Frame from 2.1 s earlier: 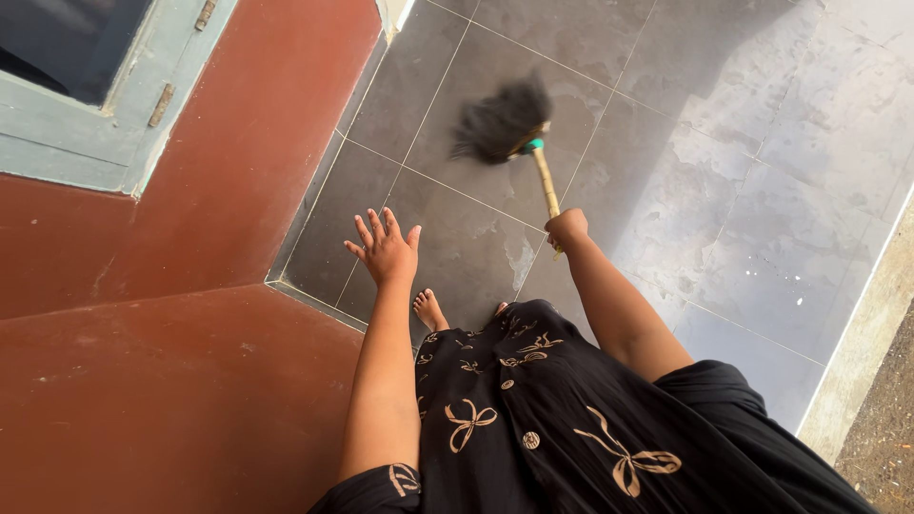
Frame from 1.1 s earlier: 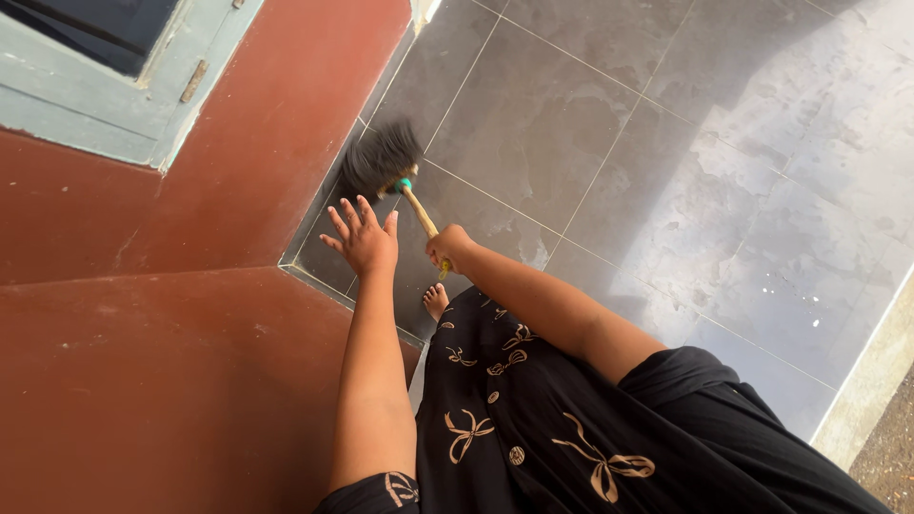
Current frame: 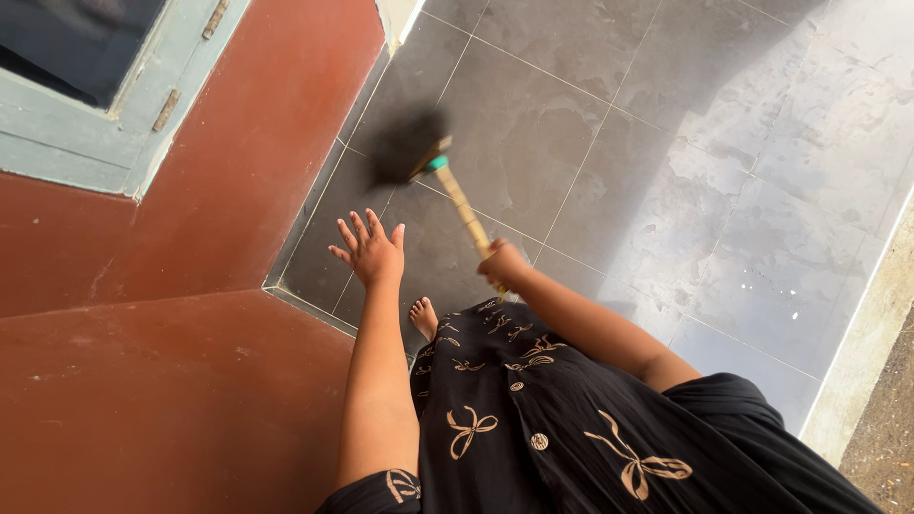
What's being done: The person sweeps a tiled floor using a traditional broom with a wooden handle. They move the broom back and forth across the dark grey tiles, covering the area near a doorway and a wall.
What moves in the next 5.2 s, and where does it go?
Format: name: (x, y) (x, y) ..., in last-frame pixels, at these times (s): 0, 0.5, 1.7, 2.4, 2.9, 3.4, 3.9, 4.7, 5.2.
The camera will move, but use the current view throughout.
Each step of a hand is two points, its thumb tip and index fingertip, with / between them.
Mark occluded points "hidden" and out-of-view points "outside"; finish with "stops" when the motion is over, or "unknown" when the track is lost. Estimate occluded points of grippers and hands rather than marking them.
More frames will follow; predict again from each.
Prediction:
black-bristled broom with wooden handle: (437, 164) (427, 264) (569, 29) (588, 86) (605, 26) outside outside outside outside
left hand: (400, 227)/(366, 211) (408, 229)/(374, 213) (459, 108)/(433, 83) (432, 84)/(406, 59) (445, 72)/(422, 46) (453, 30)/(428, 7) outside outside outside
right hand: (478, 267)/(489, 251) (505, 299)/(501, 274) (548, 135)/(559, 133) (571, 158)/(575, 164) (566, 112)/(573, 116) (517, 73)/(529, 66) (562, 52)/(563, 58) outside outside

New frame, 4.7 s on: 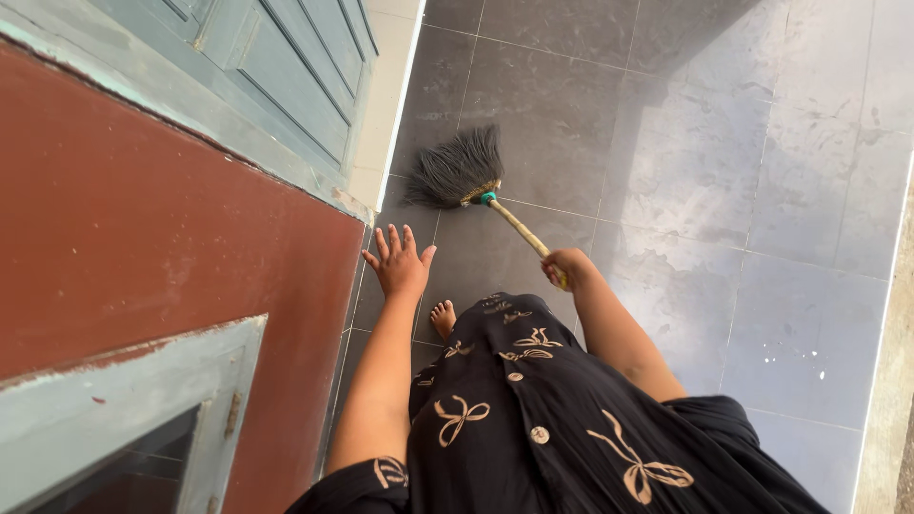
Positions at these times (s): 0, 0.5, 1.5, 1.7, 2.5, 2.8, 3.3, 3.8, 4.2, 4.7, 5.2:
black-bristled broom with wooden handle: (487, 197) (581, 165) (478, 169) (537, 158) (505, 33) (491, 52) (648, 45) outside outside outside outside
left hand: (432, 248)/(403, 227) (423, 217)/(396, 193) (413, 204)/(389, 180) (423, 198)/(400, 174) (470, 120)/(445, 97) (475, 98)/(450, 78) (497, 71)/(472, 50) (515, 21)/outside outside outside outside
right hand: (537, 259)/(541, 263) (551, 234)/(562, 238) (511, 241)/(520, 233) (540, 234)/(542, 236) (521, 132)/(532, 128) (524, 123)/(533, 115) (619, 112)/(622, 115) (611, 47)/(614, 54) (533, 15)/(536, 15) (579, 41)/(579, 44) outside/(609, 0)

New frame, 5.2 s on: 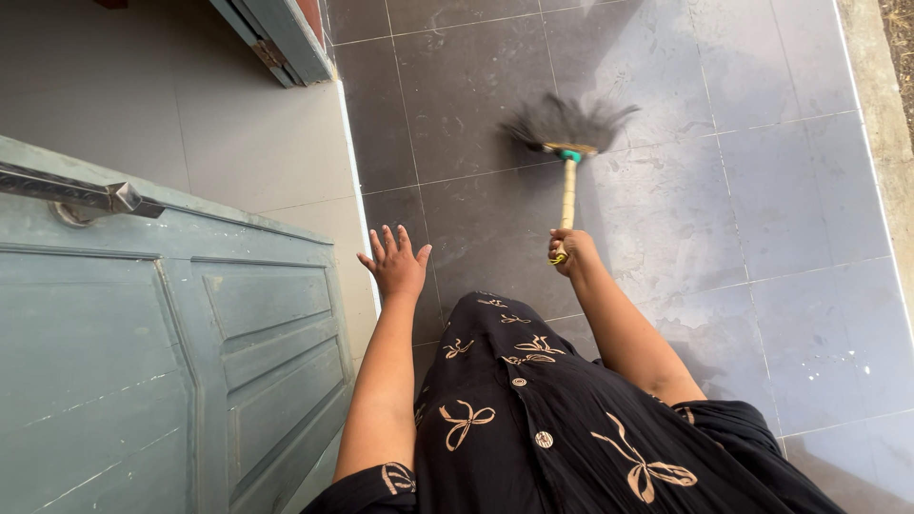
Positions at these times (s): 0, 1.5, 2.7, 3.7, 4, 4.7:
black-bristled broom with wooden handle: (570, 156) (447, 103) (486, 52) (541, 4) outside outside
left hand: (428, 246)/(399, 227) (422, 185)/(391, 172) (424, 161)/(392, 150) (434, 75)/(405, 62) (417, 28)/(388, 13) (391, 17)/(364, 4)
right hand: (551, 230)/(555, 231) (492, 194)/(500, 185) (494, 152)/(506, 143) (540, 74)/(544, 79) (510, 31)/(516, 36) (463, 45)/(469, 43)

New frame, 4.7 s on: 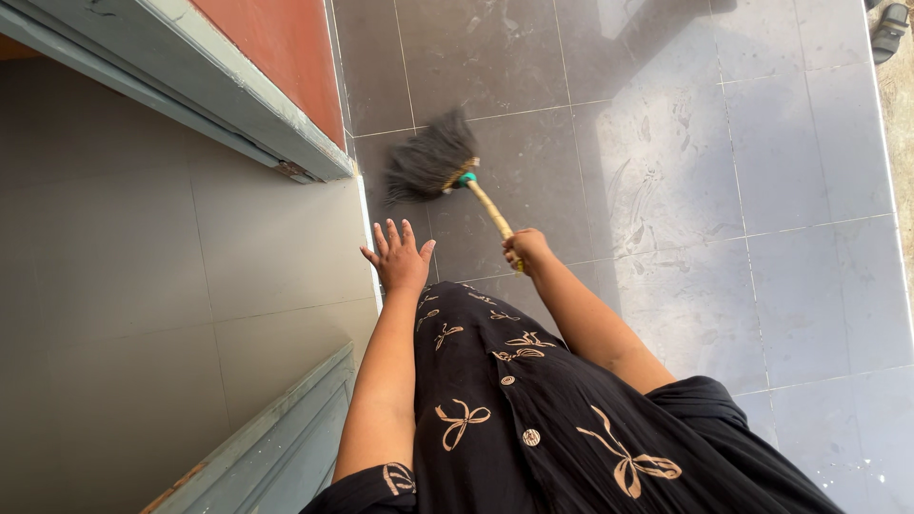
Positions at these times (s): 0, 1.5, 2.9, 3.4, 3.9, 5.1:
black-bristled broom with wooden handle: (467, 178) (457, 120) (435, 124) (462, 97) (527, 28) (507, 24)
left hand: (432, 242)/(403, 221) (434, 165)/(403, 151) (400, 168)/(371, 151) (401, 164)/(369, 146) (394, 158)/(358, 135) (381, 126)/(348, 105)
right hand: (503, 243)/(508, 238) (497, 171)/(500, 172) (475, 165)/(481, 163) (499, 162)/(499, 148) (498, 143)/(517, 137) (495, 124)/(504, 126)

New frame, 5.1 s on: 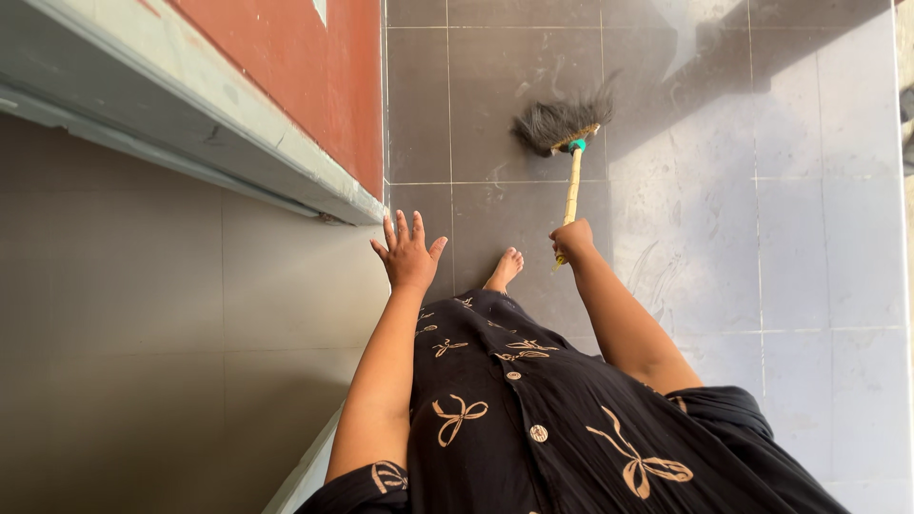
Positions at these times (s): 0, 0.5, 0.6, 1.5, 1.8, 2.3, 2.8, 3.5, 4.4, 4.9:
black-bristled broom with wooden handle: (577, 146) (464, 86) (454, 94) (613, 12) outside (474, 16) outside outside outside outside
left hand: (445, 238)/(415, 212) (469, 164)/(437, 141) (470, 154)/(438, 133) (487, 99)/(454, 75) (488, 81)/(456, 57) (461, 26)/(430, 3) (443, 2)/outside outside outside outside
right hand: (550, 235)/(558, 238) (515, 188)/(521, 181) (512, 183)/(518, 174) (598, 116)/(606, 116) (567, 106)/(581, 98) (526, 97)/(532, 92) (576, 47)/(578, 51) (502, 55)/(511, 42) outside outside

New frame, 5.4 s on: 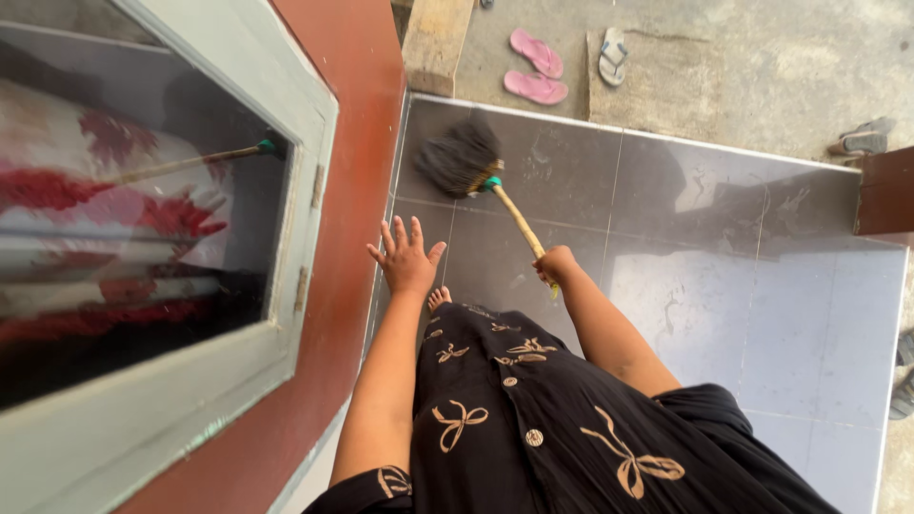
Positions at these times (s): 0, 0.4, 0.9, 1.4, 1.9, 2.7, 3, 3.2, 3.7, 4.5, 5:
black-bristled broom with wooden handle: (493, 183) (570, 140) (469, 120) (530, 161) (614, 166) (607, 200) (678, 207) (730, 236) (704, 180) (625, 251) (710, 318)
left hand: (443, 243)/(412, 218) (431, 207)/(401, 180) (433, 190)/(407, 160) (434, 190)/(410, 159) (468, 200)/(445, 168) (561, 235)/(537, 202) (573, 237)/(549, 205) (575, 239)/(550, 208) (590, 247)/(563, 215) (572, 295)/(546, 264) (577, 351)/(551, 318)
right hand: (528, 261)/(534, 265) (542, 223)/(551, 226) (494, 216)/(503, 214) (540, 236)/(541, 239) (562, 240)/(564, 242) (620, 282)/(621, 285) (673, 282)/(669, 282) (703, 290)/(701, 289) (666, 258)/(672, 262) (646, 334)/(649, 339) (688, 365)/(689, 368)

